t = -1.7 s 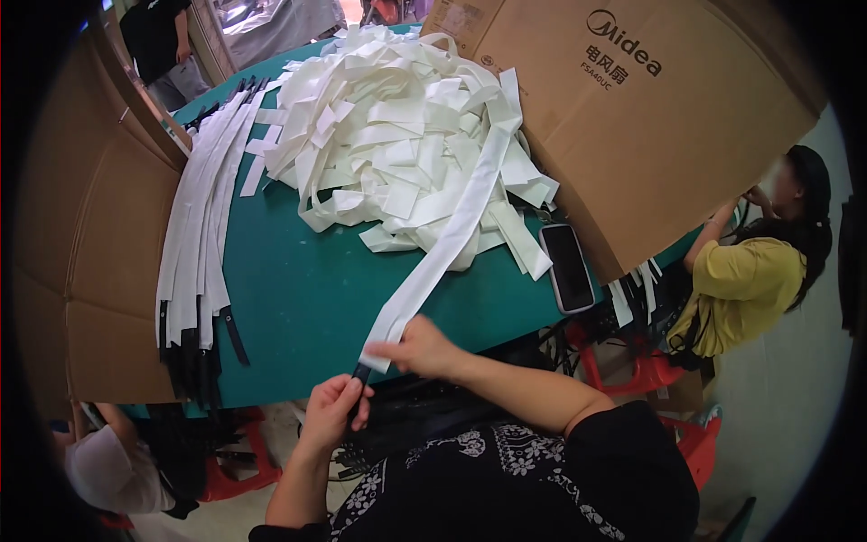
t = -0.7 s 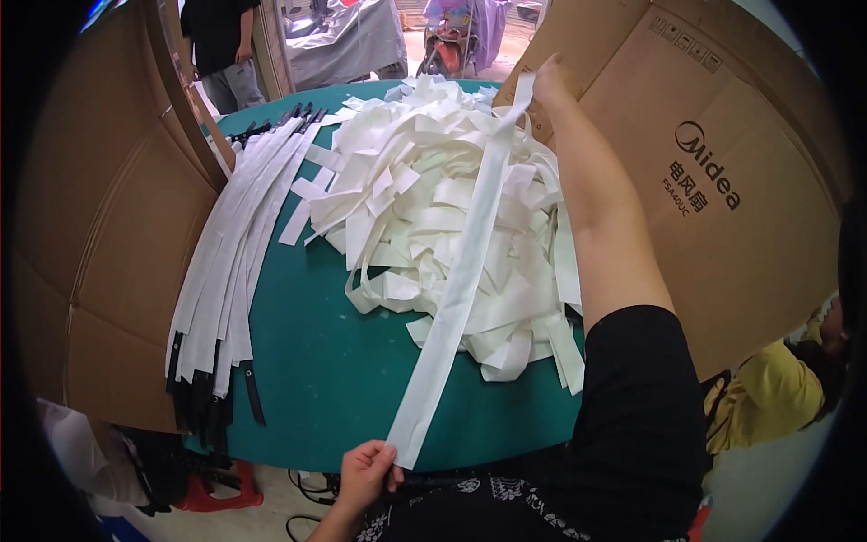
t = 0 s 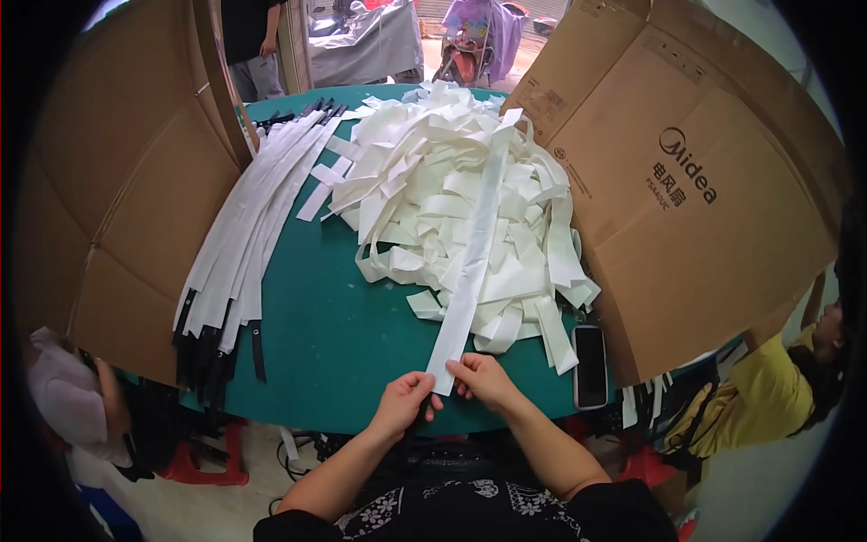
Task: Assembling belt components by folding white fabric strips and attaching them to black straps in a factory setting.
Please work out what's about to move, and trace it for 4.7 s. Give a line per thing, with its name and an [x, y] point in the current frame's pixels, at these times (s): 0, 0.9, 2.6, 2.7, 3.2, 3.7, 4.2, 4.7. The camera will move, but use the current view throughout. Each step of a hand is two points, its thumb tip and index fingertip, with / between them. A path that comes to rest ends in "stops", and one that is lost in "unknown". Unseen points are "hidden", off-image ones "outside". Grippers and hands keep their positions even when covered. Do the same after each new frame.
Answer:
white fabric sleeve: [477, 251] [478, 270] [452, 323] [401, 321] [234, 187] hidden hidden hidden
black strap: [425, 405] [448, 405] [497, 136] [495, 149] hidden hidden hidden hidden
left hand: [431, 377]/[437, 388] [445, 421]/[453, 425] [378, 466]/[381, 468] [296, 442]/[301, 442] [187, 282]/[192, 287] [328, 421]/[336, 415] [399, 466]/[392, 460] [337, 434]/[355, 437]
right hand: [448, 363]/[453, 378] [457, 356]/[462, 368] [462, 281]/[443, 293] [492, 198]/[481, 196] [320, 77]/[324, 80] [458, 416]/[452, 416] [457, 447]/[459, 433] [434, 475]/[436, 465]

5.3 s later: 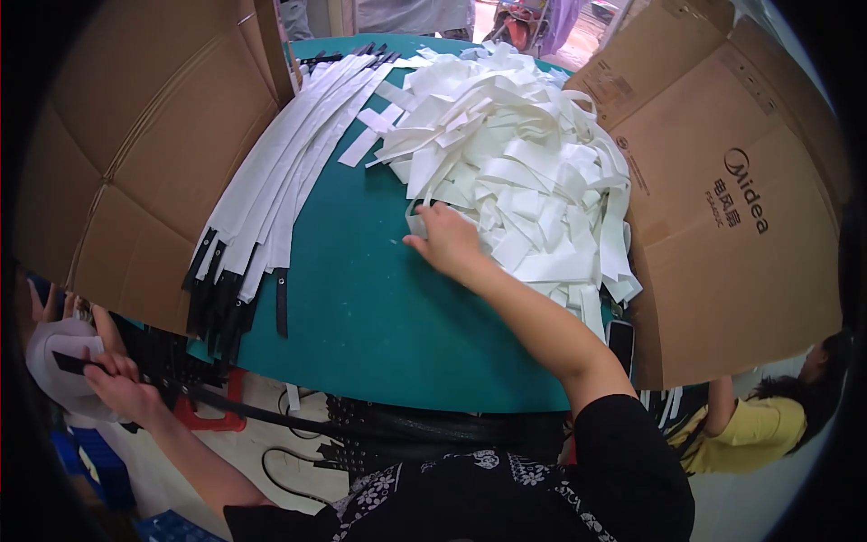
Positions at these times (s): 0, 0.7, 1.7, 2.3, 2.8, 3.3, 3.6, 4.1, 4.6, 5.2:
white fabric sleeve: [417, 220] [480, 168] [447, 283] [443, 283] [441, 280] [441, 281] [440, 279] [445, 285] [445, 291] [489, 329]
black strap: [244, 409] [346, 300] [430, 348] [454, 388] [456, 385] [455, 387] [455, 387] [454, 396] [427, 408] [401, 432]
left hand: [86, 368]/[91, 344] [478, 250]/[459, 247] [433, 364]/[439, 380] [457, 405]/[456, 426] [456, 402]/[456, 423] [455, 403]/[455, 423] [456, 405]/[453, 424] [459, 406]/[452, 424] [452, 423]/[443, 419] [403, 443]/[409, 446]
right hand: [410, 243]/[419, 227] [505, 130]/[470, 142] [490, 337]/[481, 346] [482, 332]/[472, 342] [478, 334]/[467, 343] [476, 336]/[467, 343] [474, 336]/[465, 344] [466, 357]/[457, 357] [443, 378]/[439, 373] [415, 401]/[412, 397]

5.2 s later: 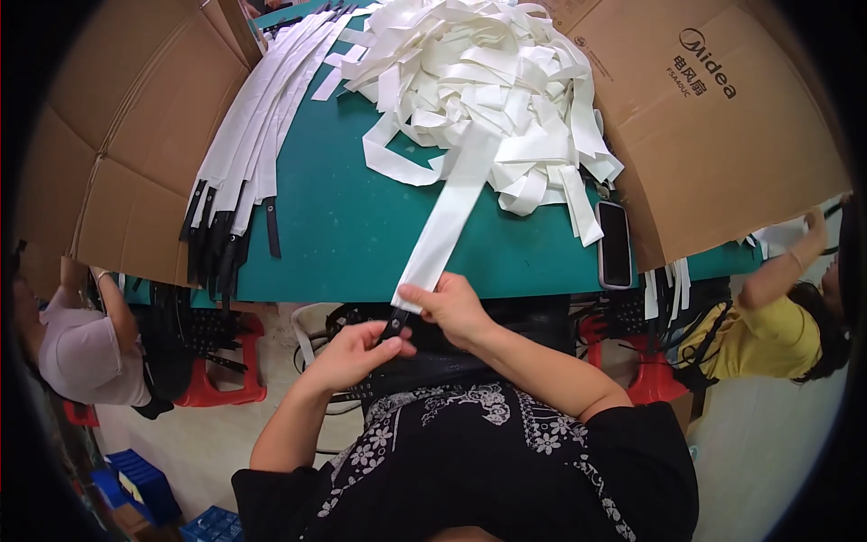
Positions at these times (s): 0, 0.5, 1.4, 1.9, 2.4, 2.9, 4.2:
white fabric sleeve: [458, 190] [457, 189] [408, 205] [423, 233] [407, 253] [478, 94] [484, 139]
black strap: [394, 325] [404, 335] [344, 372] [339, 421] hidden hidden [419, 282]
left hand: [397, 335]/[406, 341] [408, 326]/[418, 331] [343, 388]/[355, 401] [337, 432]/[347, 439] [310, 449]/[315, 458] [431, 187]/[439, 201] [424, 292]/[429, 306]
right hand: [403, 289]/[401, 289] [398, 303]/[396, 306] [347, 336]/[340, 333] [348, 393]/[339, 375] [462, 106]/[454, 108] outside/[573, 0] [439, 260]/[447, 270]

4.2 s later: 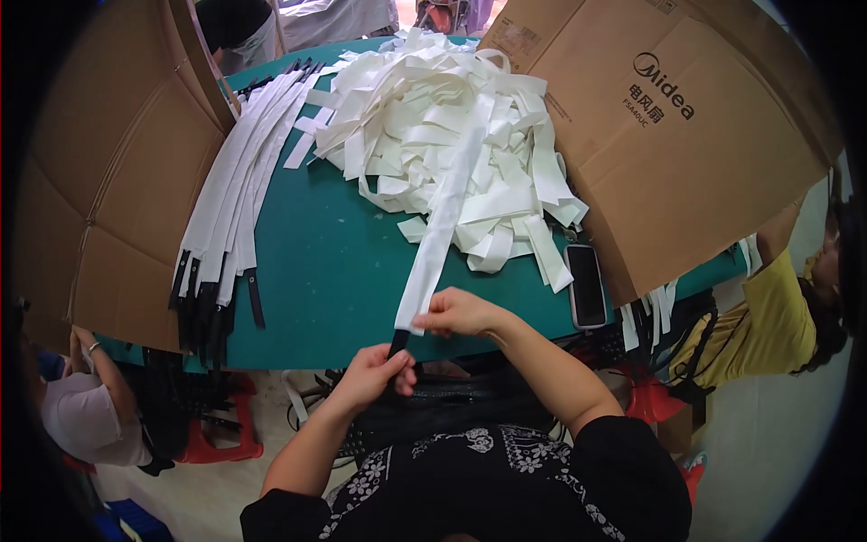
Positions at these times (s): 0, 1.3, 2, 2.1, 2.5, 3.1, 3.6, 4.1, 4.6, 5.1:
white fabric sleeve: [450, 203] [462, 200] [448, 238] [451, 230] [441, 228] [427, 264] [337, 274] [219, 134] [244, 134] [244, 134]
black strap: [398, 344] [409, 330] [386, 386] [397, 381] [383, 385] [494, 94] [465, 109] [405, 80] [353, 61] [353, 61]
white fabric sleeve: hidden hidden hidden hidden hidden hidden hidden hidden [372, 191] [350, 147]
left hand: [404, 353]/[410, 366] [406, 333]/[422, 350] [384, 390]/[402, 400] [395, 401]/[412, 408] [375, 397]/[392, 420] [363, 405]/[372, 389] [257, 422]/[259, 433] [173, 227]/[176, 236] [347, 195]/[342, 201] [320, 125]/[331, 123]
right hand: [415, 323]/[425, 331] [420, 308]/[423, 316] [395, 372]/[412, 378] [403, 352]/[416, 362] [400, 361]/[425, 367] [374, 430]/[381, 423] [455, 135]/[444, 137] [317, 44]/[323, 52] [387, 197]/[387, 193] [381, 157]/[375, 165]

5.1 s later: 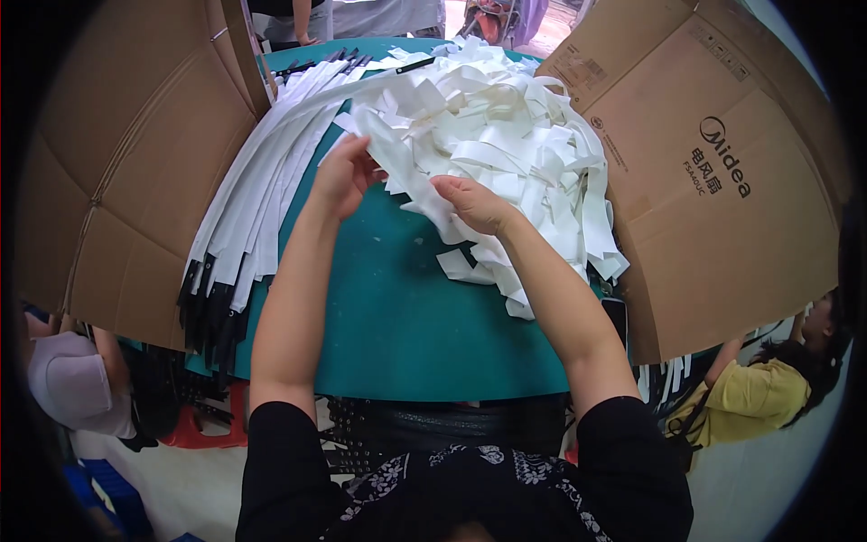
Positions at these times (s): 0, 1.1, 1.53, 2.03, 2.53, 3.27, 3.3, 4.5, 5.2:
white fabric sleeve: [400, 165] [396, 260] [392, 280] [403, 279] [391, 271] [363, 276] [356, 286] [341, 297] [345, 293]
black strap: hidden hidden hidden hidden hidden [382, 409] [398, 403] [409, 407] [401, 394]
left hand: [370, 135]/[382, 134] [380, 157]/[389, 159] [361, 170]/[369, 172] [356, 182]/[349, 189] [330, 387]/[325, 396] [402, 416]/[400, 406] [432, 414]/[426, 402] [401, 400]/[410, 416] [434, 404]/[411, 391]
right hand: [433, 183]/[422, 187] [485, 333]/[484, 326] [449, 371]/[467, 360] [446, 363]/[457, 344] [455, 358]/[463, 332] [444, 374]/[440, 347] [442, 378]/[436, 351] [419, 343]/[418, 355] [408, 360]/[412, 357]

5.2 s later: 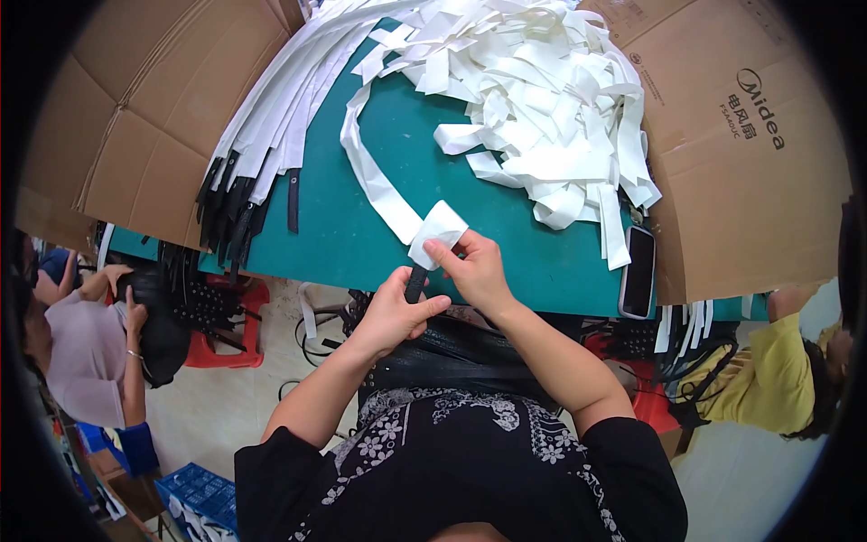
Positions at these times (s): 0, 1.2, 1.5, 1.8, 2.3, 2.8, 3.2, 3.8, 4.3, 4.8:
white fabric sleeve: [368, 173] [370, 185] [365, 190] [431, 73] [401, 173] [350, 263] [380, 260] [374, 150] [411, 125] [503, 125]
black strap: [415, 285] [423, 242] [426, 230] [394, 207] [412, 255] [355, 360] [345, 362] [349, 340] [352, 323] [371, 269]
left hand: [448, 298]/[426, 284] [450, 305]/[425, 241] [411, 258]/[425, 267] [370, 68]/[391, 89] [408, 281]/[422, 298] [346, 378]/[362, 400] [346, 356]/[351, 361] [335, 321]/[339, 326] [360, 325]/[359, 321] [358, 281]/[362, 286]
right hand: [426, 247]/[431, 249] [420, 277]/[418, 280] [439, 169]/[438, 179] [441, 13]/[452, 30] [421, 220]/[418, 224] [372, 346]/[362, 334] [365, 375]/[336, 323] [432, 68]/[431, 79] [390, 92]/[396, 93] [591, 8]/[590, 0]

